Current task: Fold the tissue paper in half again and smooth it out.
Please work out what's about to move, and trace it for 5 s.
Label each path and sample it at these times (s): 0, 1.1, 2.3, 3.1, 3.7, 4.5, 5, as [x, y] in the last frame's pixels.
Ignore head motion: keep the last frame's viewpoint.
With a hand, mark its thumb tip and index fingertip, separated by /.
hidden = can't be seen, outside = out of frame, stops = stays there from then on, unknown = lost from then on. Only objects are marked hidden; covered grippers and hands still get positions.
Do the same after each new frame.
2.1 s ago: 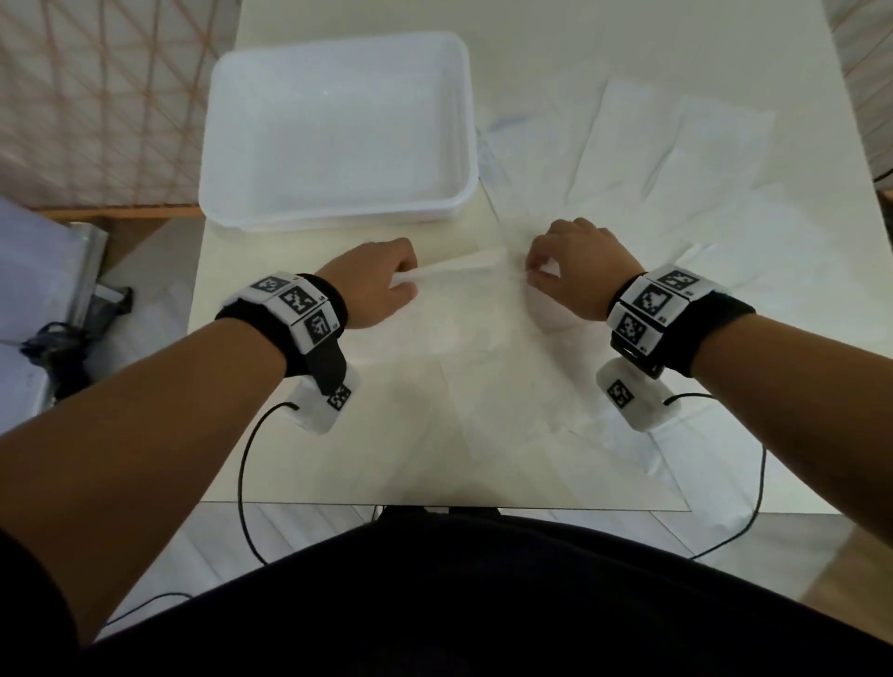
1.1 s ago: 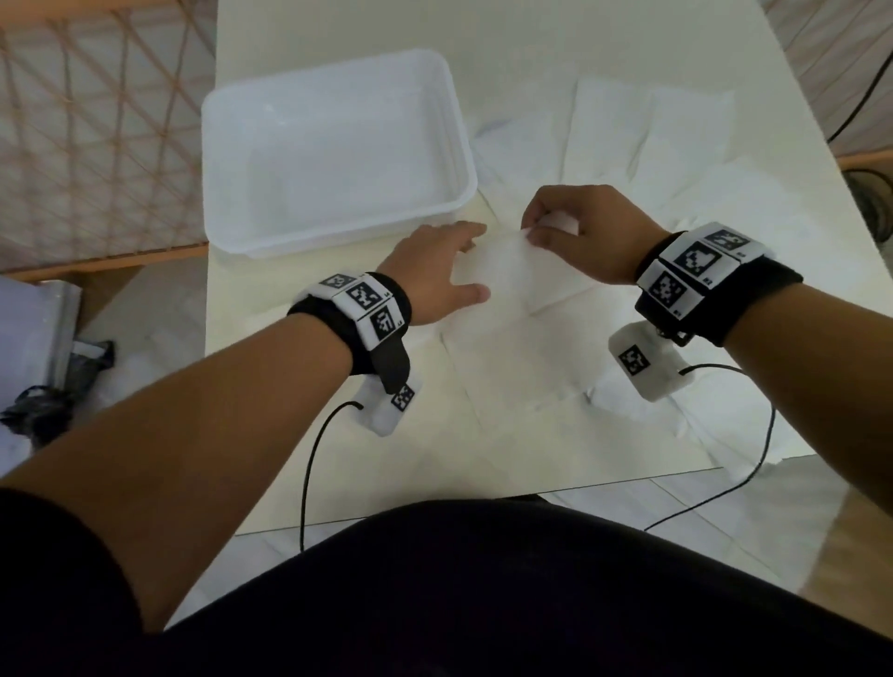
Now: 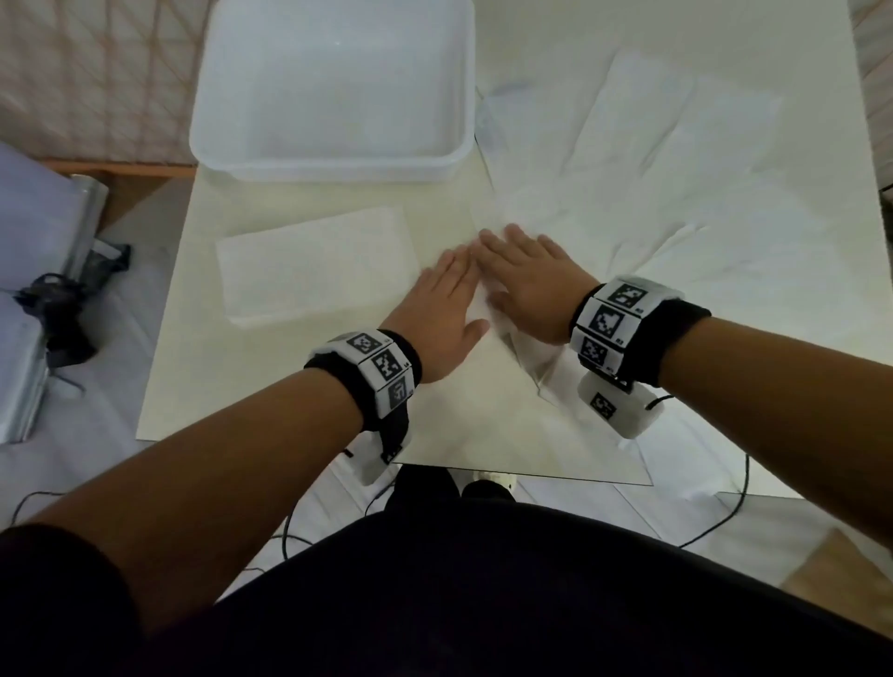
white tissue paper: [481, 310] [493, 288] [338, 265] [306, 259] stops
white tissue paper: hidden [565, 319] [529, 297] [493, 277] [506, 227] [530, 309] [535, 288]
left hand: [485, 317]/[472, 258] [488, 259]/[477, 216] [318, 223]/[311, 226] [460, 253]/[462, 239] [435, 204]/[458, 194] [471, 312]/[473, 282] [470, 276]/[426, 226]
right hand: [491, 292]/[475, 241] [516, 240]/[520, 233] [483, 221]/[480, 219] [437, 205]/[439, 177] [562, 180]/[586, 181] [573, 264]/[604, 237] [620, 256]/[634, 240]

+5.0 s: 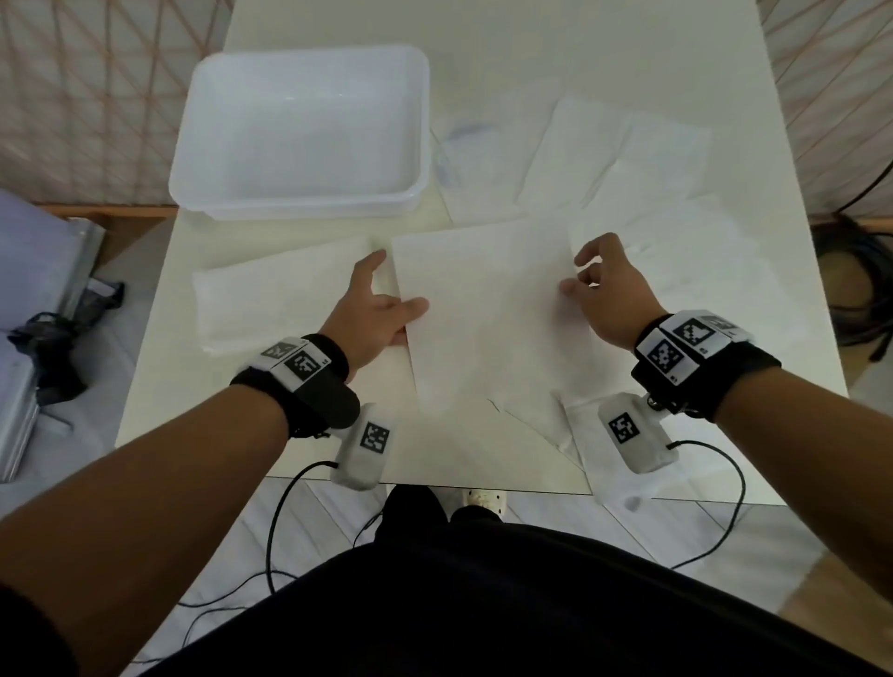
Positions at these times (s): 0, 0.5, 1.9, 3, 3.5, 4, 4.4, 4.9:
white tissue paper: [488, 310] [499, 313] [474, 366] [479, 371] [476, 370] [444, 340] [325, 286] [285, 287]
white tissue paper: hidden hidden hidden hidden hidden hidden [509, 327] [474, 340]
left hand: [425, 300]/[386, 256] [428, 331]/[432, 299] [425, 331]/[410, 297] [466, 398]/[439, 322] [451, 362]/[434, 317] [428, 306]/[425, 303] [320, 259]/[309, 266] [281, 274]/[275, 264]
right hand: [566, 278]/[577, 263] [559, 314]/[558, 283] [521, 328]/[517, 283] [489, 375]/[498, 307] [503, 326]/[501, 312] [461, 290]/[464, 283] [462, 276]/[440, 243] [418, 279]/[418, 277]

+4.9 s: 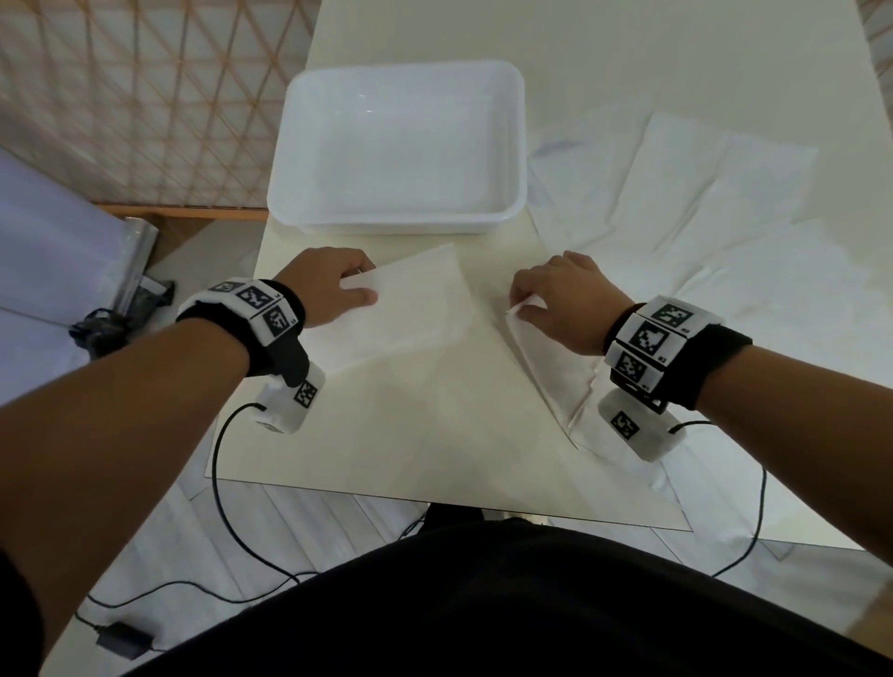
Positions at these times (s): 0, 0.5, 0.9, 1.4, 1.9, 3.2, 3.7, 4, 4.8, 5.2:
white tissue paper: [388, 307] [419, 327] stops
white tissue paper: [569, 366] [487, 370] [490, 337] [496, 290] [513, 329] [541, 335] [542, 331] [558, 323] [556, 336] [528, 340]
left hand: [376, 292]/[369, 282] [439, 344]/[440, 281] [458, 297]/[472, 290] [450, 290]/[450, 271] [461, 303]/[460, 302] [466, 345]/[458, 312] [462, 298]/[465, 284] [511, 366]/[506, 336] [505, 315]/[493, 312] [475, 314]/[466, 306]
right hand: [516, 302]/[514, 300] [438, 293]/[431, 275] [484, 282]/[480, 226] [564, 275]/[564, 264] [570, 292]/[584, 241] [597, 313]/[612, 286] [637, 296]/[615, 296] [662, 282]/[617, 281] [628, 281]/[623, 278] [608, 312]/[625, 270]

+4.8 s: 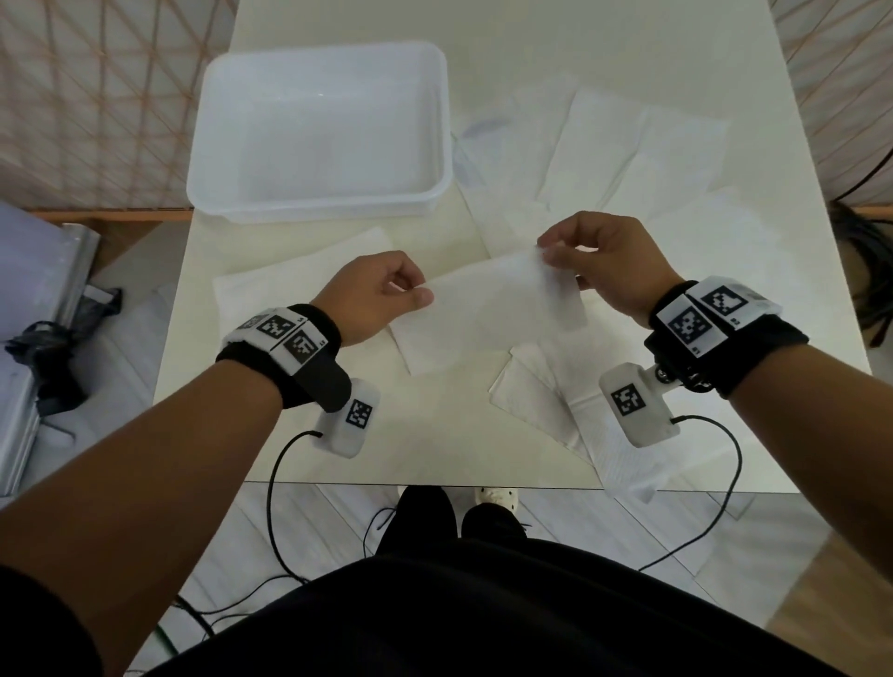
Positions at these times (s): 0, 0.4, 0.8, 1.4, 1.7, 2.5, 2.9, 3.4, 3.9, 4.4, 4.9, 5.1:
white tissue paper: [486, 310] [460, 316] [462, 308] [471, 343] [466, 350] [476, 349] [471, 348] [411, 318] [327, 292] [326, 288] [301, 296] [301, 296]
bunch of white tissue sheets: [505, 161] [505, 161] [505, 161] [505, 161] [505, 161] [505, 161] [505, 161] [505, 161] [490, 178] [470, 193] [447, 248] [448, 271]
left hand: [433, 292]/[422, 289] [405, 293]/[396, 286] [393, 288]/[387, 275] [412, 323]/[398, 301] [464, 347]/[462, 298] [454, 366]/[445, 318] [456, 328]/[455, 287] [388, 282]/[388, 293] [314, 262]/[301, 268] [317, 273]/[296, 250] [454, 244]/[448, 308] [444, 289]/[439, 288]
right hand: [548, 251]/[542, 248] [533, 283]/[549, 242] [543, 281]/[551, 248] [546, 310]/[555, 269] [478, 344]/[475, 291] [504, 318]/[499, 282] [499, 322]/[494, 307] [478, 242]/[488, 237] [493, 250]/[495, 236] [490, 246]/[483, 237] [451, 326]/[438, 309] [424, 368]/[426, 330]

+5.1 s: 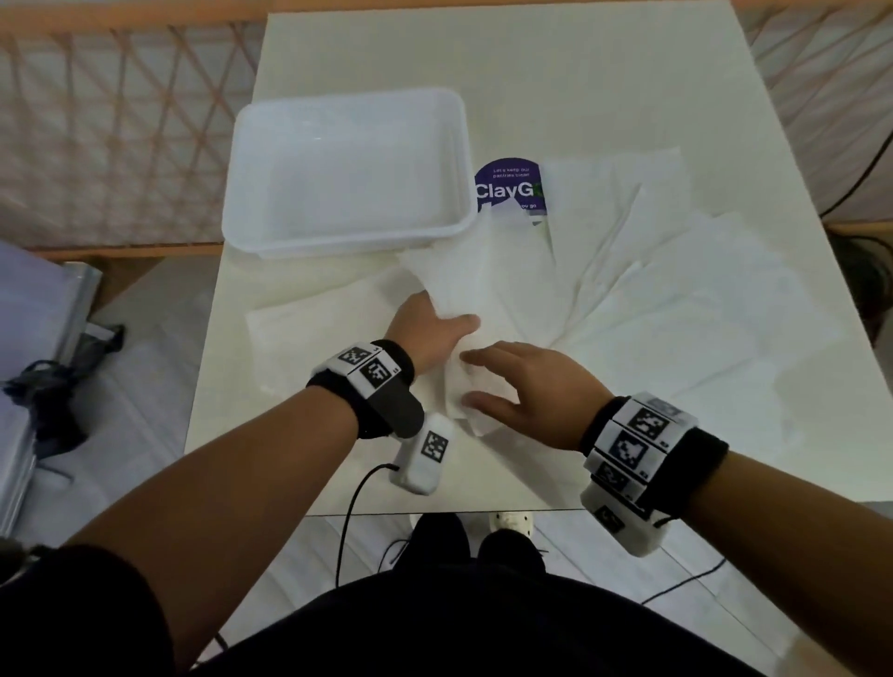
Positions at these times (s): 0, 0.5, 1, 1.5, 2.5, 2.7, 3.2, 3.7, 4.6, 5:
bunch of white tissue sheets: [495, 300] [469, 287] [537, 369] [549, 372] [545, 431] stops
folded white tissue paper: hidden hidden [510, 353] [531, 366] [531, 366] [531, 366] [531, 366] [531, 366] [532, 361] [537, 362]
left hand: [479, 316]/[473, 315] [440, 302]/[446, 265] [489, 372]/[470, 356] [478, 361]/[440, 357] [446, 315]/[465, 302] [509, 319]/[528, 286] [519, 343]/[535, 295] [548, 381]/[544, 299] [531, 420]/[530, 392] [565, 414]/[548, 395]
right hand: [469, 394]/[464, 356] [530, 256]/[564, 217] [557, 339]/[589, 297] [612, 309]/[620, 310] [563, 340]/[539, 314] [533, 374]/[526, 317] [557, 453]/[553, 375] [582, 352]/[569, 336] [572, 421]/[556, 418] [559, 417]/[558, 407]

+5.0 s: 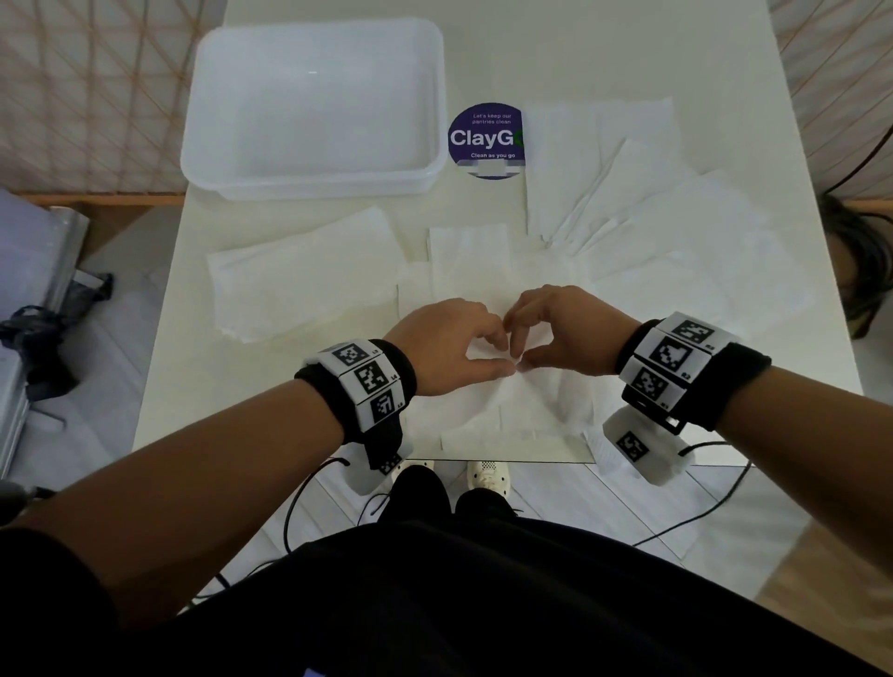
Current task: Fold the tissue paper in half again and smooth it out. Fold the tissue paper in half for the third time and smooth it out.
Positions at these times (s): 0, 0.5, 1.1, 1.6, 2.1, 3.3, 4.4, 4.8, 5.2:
folded white tissue paper: [472, 300] [474, 301] [454, 273] [475, 303] [408, 265] [302, 268] [277, 260] stops
white tissue paper: hidden hidden [537, 354] [537, 354] [537, 354] [496, 332] [445, 297] [485, 274] [492, 275]
left hand: [517, 365]/[505, 347] [497, 290]/[490, 299] [380, 219]/[378, 244] [418, 300]/[406, 293] [343, 248]/[341, 249] [240, 288]/[240, 289] [420, 238]/[421, 282] [407, 278]/[405, 269] [410, 246]/[398, 271]
right hand: [515, 369]/[513, 359] [495, 306]/[502, 294] [526, 254]/[529, 260] [543, 294]/[548, 275] [524, 235]/[507, 235] [476, 276]/[476, 273] [496, 211]/[502, 214] [562, 226]/[569, 220] [554, 267]/[560, 248]

